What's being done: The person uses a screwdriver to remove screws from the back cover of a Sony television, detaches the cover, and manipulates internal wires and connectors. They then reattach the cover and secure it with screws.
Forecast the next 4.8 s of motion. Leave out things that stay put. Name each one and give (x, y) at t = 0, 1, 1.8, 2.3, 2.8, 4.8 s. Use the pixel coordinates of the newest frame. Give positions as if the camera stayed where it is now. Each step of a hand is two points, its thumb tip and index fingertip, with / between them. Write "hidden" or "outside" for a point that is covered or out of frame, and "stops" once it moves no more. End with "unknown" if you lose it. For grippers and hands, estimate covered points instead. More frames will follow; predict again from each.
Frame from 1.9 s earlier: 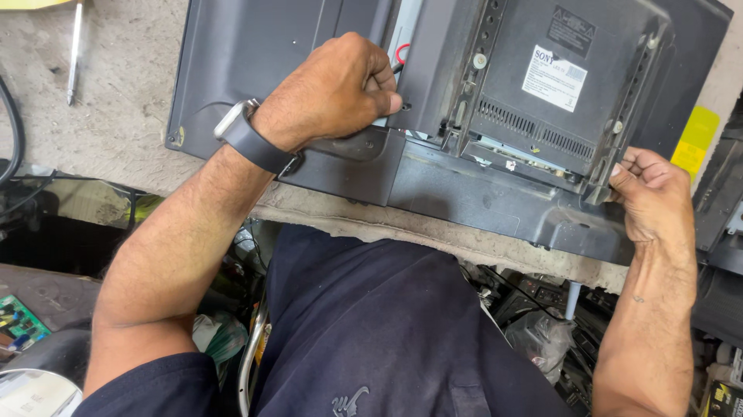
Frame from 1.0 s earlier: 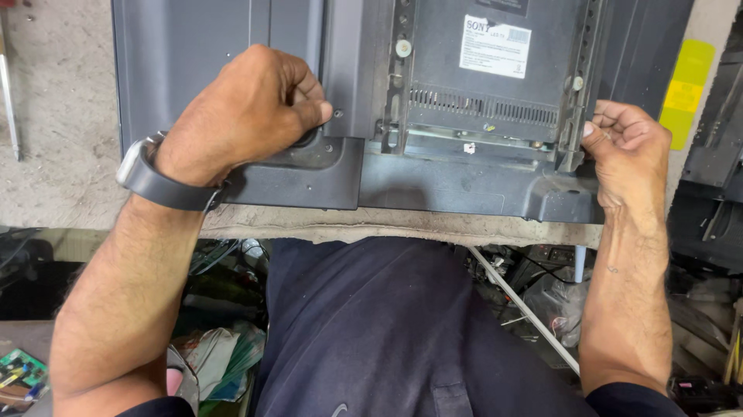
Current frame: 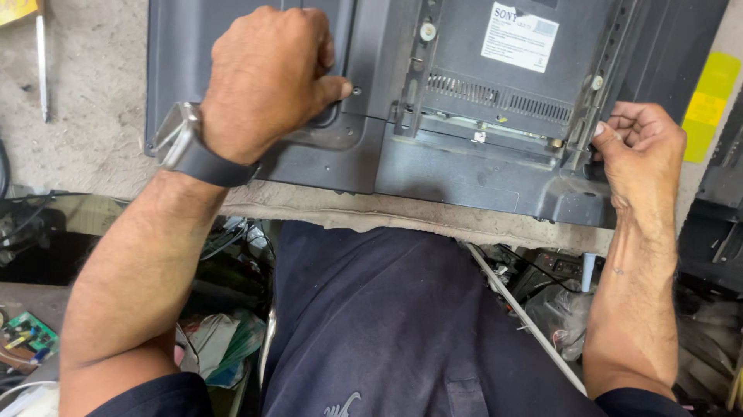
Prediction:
dark gray Sony TV back cover: (499, 41) (487, 53) (489, 37) (499, 26) (502, 19) (516, 38)
left hand: (344, 87)/(321, 59) (386, 145)/(376, 86) (385, 143)/(367, 81) (335, 105)/(333, 93) (342, 107)/(340, 106) (382, 109)/(354, 60)
right hand: (592, 125)/(606, 111) (569, 157)/(588, 131) (555, 166)/(577, 129) (503, 84)/outside (410, 155)/(391, 53) unknown

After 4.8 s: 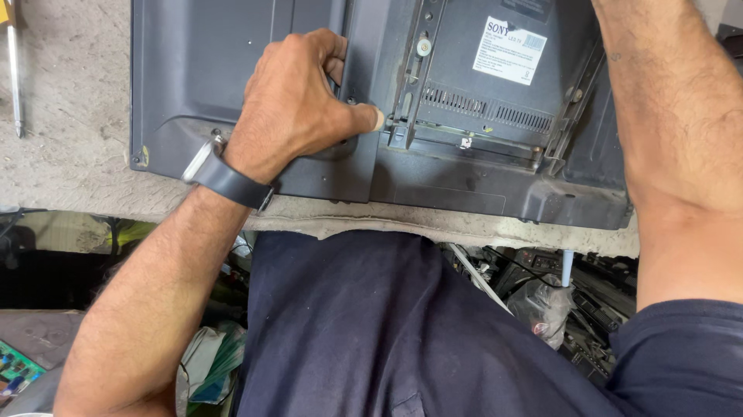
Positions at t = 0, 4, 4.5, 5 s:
dark gray Sony TV back cover: (492, 46) (479, 21) (488, 31) (487, 27)
left hand: (367, 115)/(337, 68) (400, 62)/(369, 60) (361, 66)/(361, 53) (386, 87)/(379, 13)

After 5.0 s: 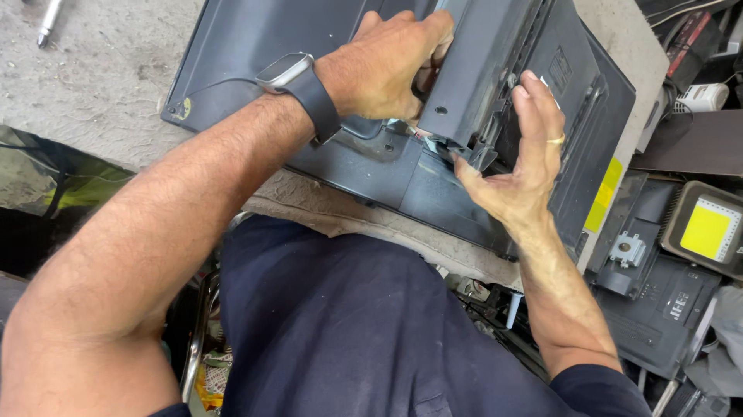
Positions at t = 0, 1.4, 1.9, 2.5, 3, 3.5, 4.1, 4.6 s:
dark gray Sony TV back cover: (528, 93) (517, 94) (519, 98) (517, 93) (500, 106) (506, 106) (515, 112) (516, 99)
right hand: (452, 157)/(516, 89) (430, 168)/(446, 133) (435, 170)/(436, 137) (507, 138)/(530, 91) (560, 157)/(560, 163) (553, 154)/(556, 158) (563, 171)/(568, 169) (562, 153)/(574, 140)

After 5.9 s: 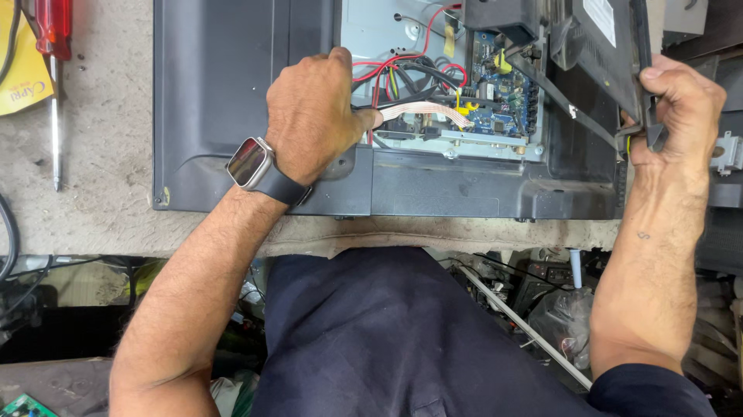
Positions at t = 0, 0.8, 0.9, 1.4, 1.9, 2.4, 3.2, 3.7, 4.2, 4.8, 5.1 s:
dark gray Sony TV back cover: (580, 35) (578, 44) (581, 47) (572, 50) (541, 31) (517, 26) (590, 2) (561, 29) (532, 26) (525, 42) (530, 46)
bundle of red and black wires: (401, 76) (405, 77) (399, 81) (396, 84) (401, 75) (385, 101) (409, 73) (427, 70) (411, 91) (393, 100) (403, 87)
left hand: (378, 122)/(341, 87) (377, 120)/(362, 69) (370, 127)/(352, 68) (346, 112)/(340, 90) (370, 96)/(368, 81) (386, 98)/(370, 105) (381, 90)/(357, 98) (419, 93)/(383, 96) (416, 117)/(374, 115) (405, 126)/(375, 104) (398, 121)/(388, 95)
right hand: (653, 83)/(639, 64) (634, 103)/(629, 88) (635, 107)/(631, 79) (638, 110)/(631, 72) (612, 92)/(612, 63) (597, 84)/(606, 48) (657, 71)/(652, 41) (630, 91)/(628, 63) (617, 83)/(625, 48) (605, 96)/(609, 64) (607, 100)/(610, 69)

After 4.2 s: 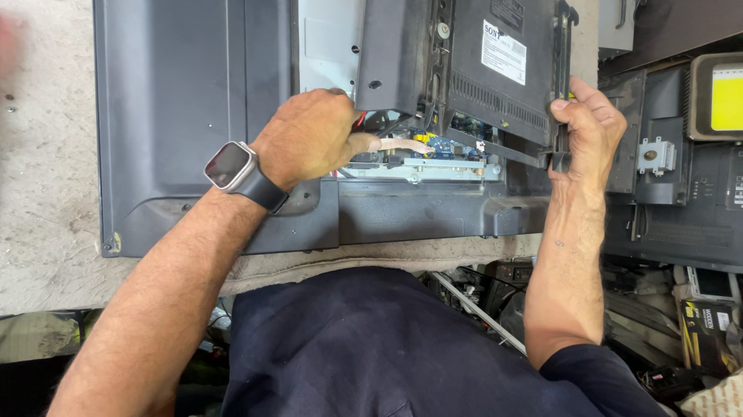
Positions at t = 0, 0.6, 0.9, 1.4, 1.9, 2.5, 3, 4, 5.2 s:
dark gray Sony TV back cover: (482, 52) (476, 66) (482, 70) (500, 76) (553, 78) (545, 103) (543, 93) stops
white and pink ribbon cable: (397, 144) (397, 144) (397, 144) (397, 144) (397, 144) hidden hidden (423, 147) (404, 104)
bundle of red and black wires: (371, 120) (355, 130) (363, 117) (369, 109) (371, 108) (363, 104) stops
left hand: (378, 143)/(337, 142) (368, 153)/(337, 131) (361, 147)/(350, 122) (345, 150)/(354, 120) (345, 131)/(351, 100) (404, 151)/(415, 129) (435, 156)/(426, 119) (402, 189)/(423, 151) (423, 148)/(416, 117)
right hand: (560, 106)/(564, 74) (551, 118)/(552, 87) (553, 122)/(553, 92) (566, 129)/(567, 101) (594, 136)/(596, 120) (588, 147)/(621, 148) (418, 169)/(428, 149) (429, 158)/(441, 154) (425, 120)/(439, 103)

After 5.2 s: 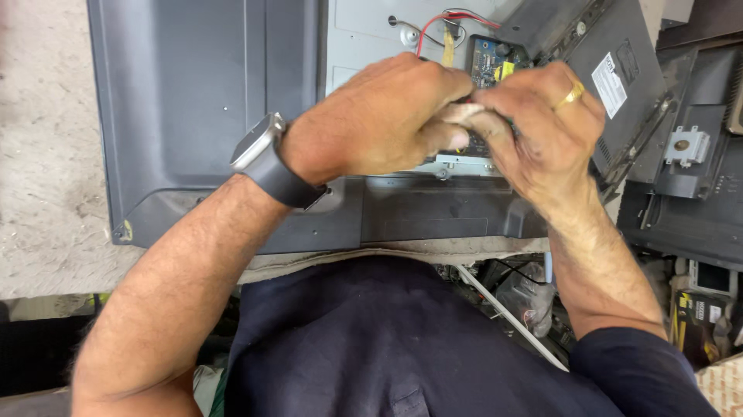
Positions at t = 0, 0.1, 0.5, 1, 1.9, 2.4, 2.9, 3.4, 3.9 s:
white and pink ribbon cable: (459, 112) (436, 77) (314, 75) (333, 143) (345, 112) (346, 124) (425, 82) (450, 121) (457, 139)
bundle of red and black wires: (391, 81) (391, 81) (372, 124) (379, 130) (402, 103) (388, 109) (371, 91) stops
left hand: (460, 145)/(456, 107) (445, 115)/(433, 86) (318, 52)/(322, 45) (333, 73)/(333, 68) (380, 91)/(396, 46) (402, 99)/(424, 42) (344, 104)/(345, 99) (408, 144)/(409, 127) (433, 135)/(449, 126)
right hand: (465, 110)/(486, 95) (453, 98)/(483, 63) (395, 142)/(364, 107) (413, 150)/(380, 121) (449, 104)/(452, 92) (419, 99)/(424, 97) (457, 76)/(460, 84) (470, 132)/(476, 123) (465, 132)/(467, 135)

